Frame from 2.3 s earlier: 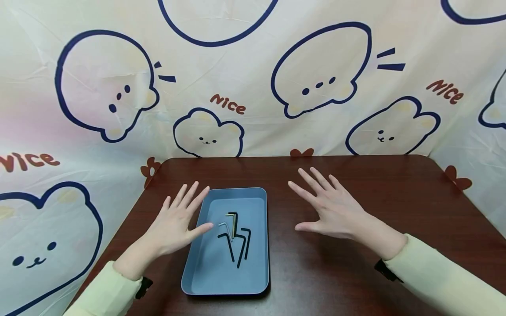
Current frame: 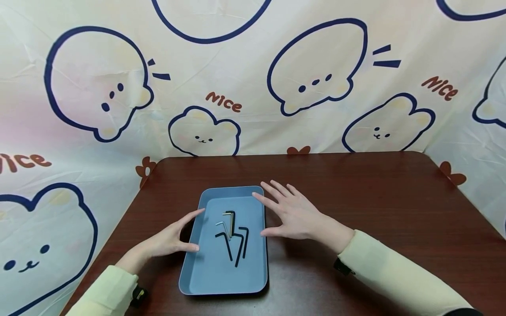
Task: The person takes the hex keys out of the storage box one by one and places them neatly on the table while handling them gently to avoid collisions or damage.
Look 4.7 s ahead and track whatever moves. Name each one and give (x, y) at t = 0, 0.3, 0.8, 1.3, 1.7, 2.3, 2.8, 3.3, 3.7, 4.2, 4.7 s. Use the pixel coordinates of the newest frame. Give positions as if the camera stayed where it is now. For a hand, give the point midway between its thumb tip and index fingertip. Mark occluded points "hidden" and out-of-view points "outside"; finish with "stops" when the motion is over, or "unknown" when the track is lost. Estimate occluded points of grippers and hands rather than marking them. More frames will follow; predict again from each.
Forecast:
right hand: (251, 213) (248, 212) (246, 215) (242, 215) (240, 216) (239, 220) (239, 224) (239, 225) stops

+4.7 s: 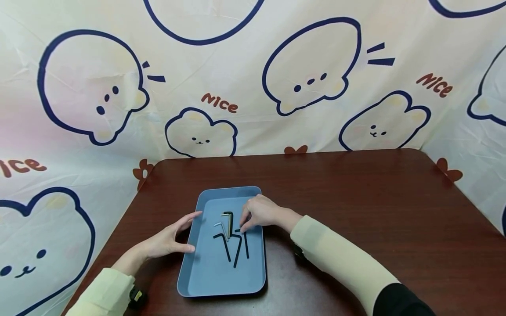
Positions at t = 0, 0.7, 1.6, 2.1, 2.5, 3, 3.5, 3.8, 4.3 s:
black hex key: (246, 242) (251, 240) (247, 234) (253, 223) (263, 212) (278, 208) (288, 209) (291, 210) (294, 213)
right hand: (234, 229) (235, 231) (233, 223) (238, 211) (250, 200) (265, 196) (275, 197) (277, 198) (280, 201)

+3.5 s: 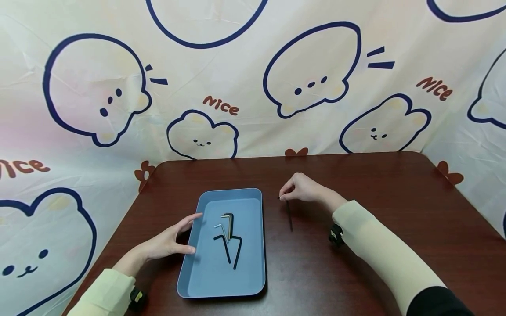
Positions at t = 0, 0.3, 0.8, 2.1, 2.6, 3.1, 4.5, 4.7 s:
right hand: (275, 199) (278, 201) (280, 203) (279, 205) (280, 205) (280, 203) (266, 189) (259, 191)

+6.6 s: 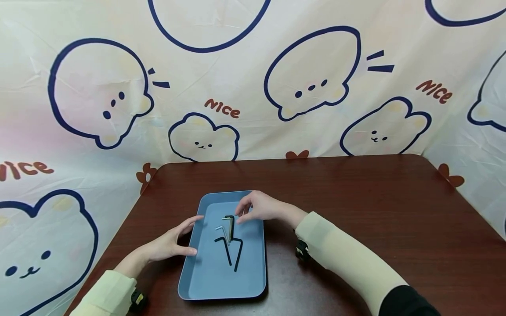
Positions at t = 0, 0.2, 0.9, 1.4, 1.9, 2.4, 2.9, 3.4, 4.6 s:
black hex key: (239, 253) (239, 253) (239, 253) (239, 253) (240, 253) (246, 251) (246, 250) (243, 248) (254, 228)
right hand: (231, 219) (231, 220) (229, 233) (229, 240) (232, 242) (232, 242) (233, 239) (231, 235) (240, 216)

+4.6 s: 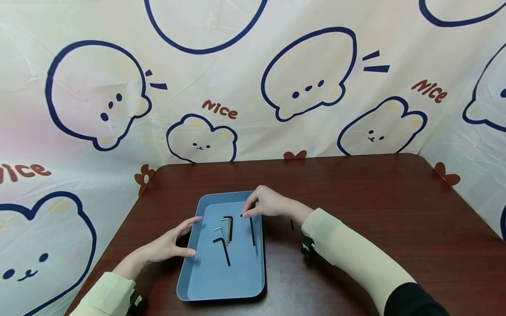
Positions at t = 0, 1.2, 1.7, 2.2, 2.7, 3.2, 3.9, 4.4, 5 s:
black hex key: (252, 228) (284, 211) (294, 210) (303, 210) (305, 213) (304, 217) stops
right hand: (238, 217) (270, 197) (281, 196) (290, 197) (291, 202) (290, 208) (290, 207) (289, 207) (285, 201)

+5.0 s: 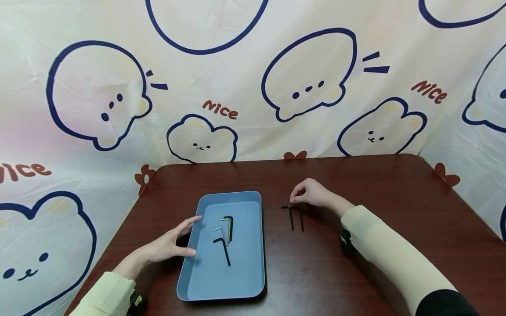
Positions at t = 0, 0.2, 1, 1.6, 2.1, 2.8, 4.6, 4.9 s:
right hand: (285, 201) (280, 198) (262, 197) (244, 204) (234, 209) (226, 220) (214, 242) (215, 243)

